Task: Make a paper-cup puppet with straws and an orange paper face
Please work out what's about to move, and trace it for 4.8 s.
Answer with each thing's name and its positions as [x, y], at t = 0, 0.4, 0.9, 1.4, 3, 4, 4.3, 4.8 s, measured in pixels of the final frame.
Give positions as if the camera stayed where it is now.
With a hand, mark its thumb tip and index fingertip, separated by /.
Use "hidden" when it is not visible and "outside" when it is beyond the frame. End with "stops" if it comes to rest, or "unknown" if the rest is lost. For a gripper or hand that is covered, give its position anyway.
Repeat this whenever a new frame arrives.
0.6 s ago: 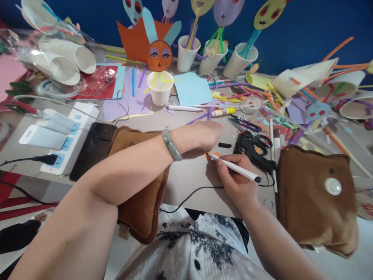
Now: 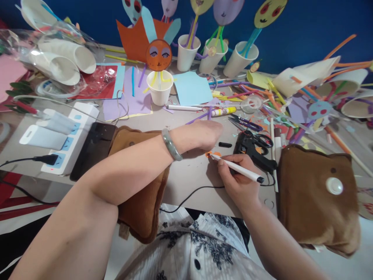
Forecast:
white marker pen: [237, 168] [239, 169] [239, 168] [240, 167] [253, 168] [250, 168] [247, 168] [246, 167]
left hand: [199, 152]/[204, 149] [199, 153]/[204, 148] [199, 150]/[204, 148] [200, 151]/[205, 149] [205, 144]/[212, 146] [209, 149]/[213, 152] stops
right hand: [218, 160]/[222, 161] [219, 160]/[223, 162] [220, 160]/[223, 162] [222, 158]/[226, 161] [233, 158]/[237, 161] [230, 158]/[233, 162] stops

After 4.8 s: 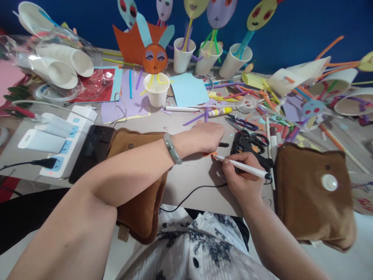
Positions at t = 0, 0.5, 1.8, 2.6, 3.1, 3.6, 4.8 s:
left hand: [205, 149]/[211, 150] [205, 150]/[211, 150] [208, 146]/[213, 150] [215, 149]/[217, 146] stops

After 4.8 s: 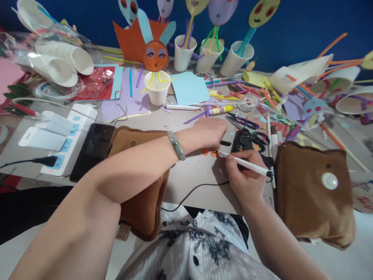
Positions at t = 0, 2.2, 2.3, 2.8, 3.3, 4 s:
white marker pen: [246, 164] [300, 127] [304, 128] [299, 152] [280, 158] [285, 147]
black marker cap: [225, 143] [225, 143] [228, 139] [238, 113] [238, 119] [242, 123]
left hand: [214, 146]/[216, 144] [225, 144]/[220, 144] [230, 142]/[225, 141] [256, 115]/[243, 119] [256, 114]/[254, 123] [252, 124]/[249, 126]
right hand: [228, 155]/[232, 160] [282, 120]/[279, 121] [284, 123]/[282, 123] [279, 146]/[292, 149] [264, 151]/[273, 159] [266, 144]/[277, 143]

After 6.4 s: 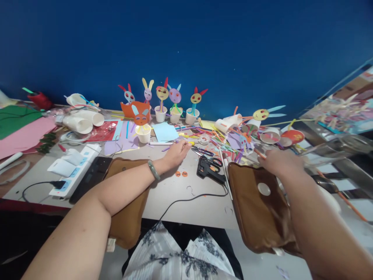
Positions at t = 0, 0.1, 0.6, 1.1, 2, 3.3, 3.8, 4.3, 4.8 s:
left hand: [190, 144]/[187, 150] [190, 144]/[187, 150] [191, 146]/[187, 152] [192, 146]/[187, 153] [199, 148]/[192, 153] [201, 148]/[192, 155] stops
right hand: [258, 157]/[269, 159] [257, 157]/[267, 159] [223, 138]/[226, 136] unknown

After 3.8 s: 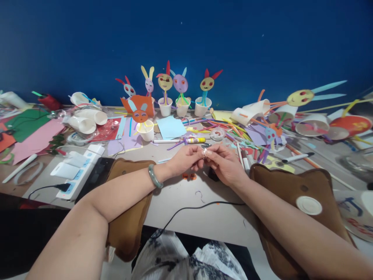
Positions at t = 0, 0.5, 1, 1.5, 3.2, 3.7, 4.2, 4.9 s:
left hand: [213, 152]/[201, 160] [212, 151]/[202, 160] [213, 151]/[202, 159] [213, 151]/[203, 159] [184, 155]/[188, 151] [184, 149]/[189, 148] [187, 152]/[191, 153] [188, 155]/[190, 157]

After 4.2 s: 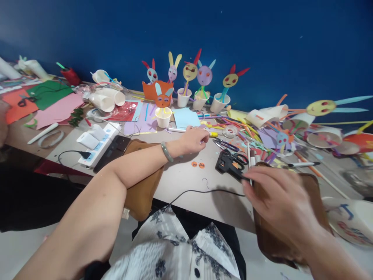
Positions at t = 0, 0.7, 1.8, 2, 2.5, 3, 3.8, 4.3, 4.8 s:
small orange paper circle: [202, 166] [201, 164] [202, 158] [203, 158] [202, 158] hidden hidden [203, 158] [203, 158]

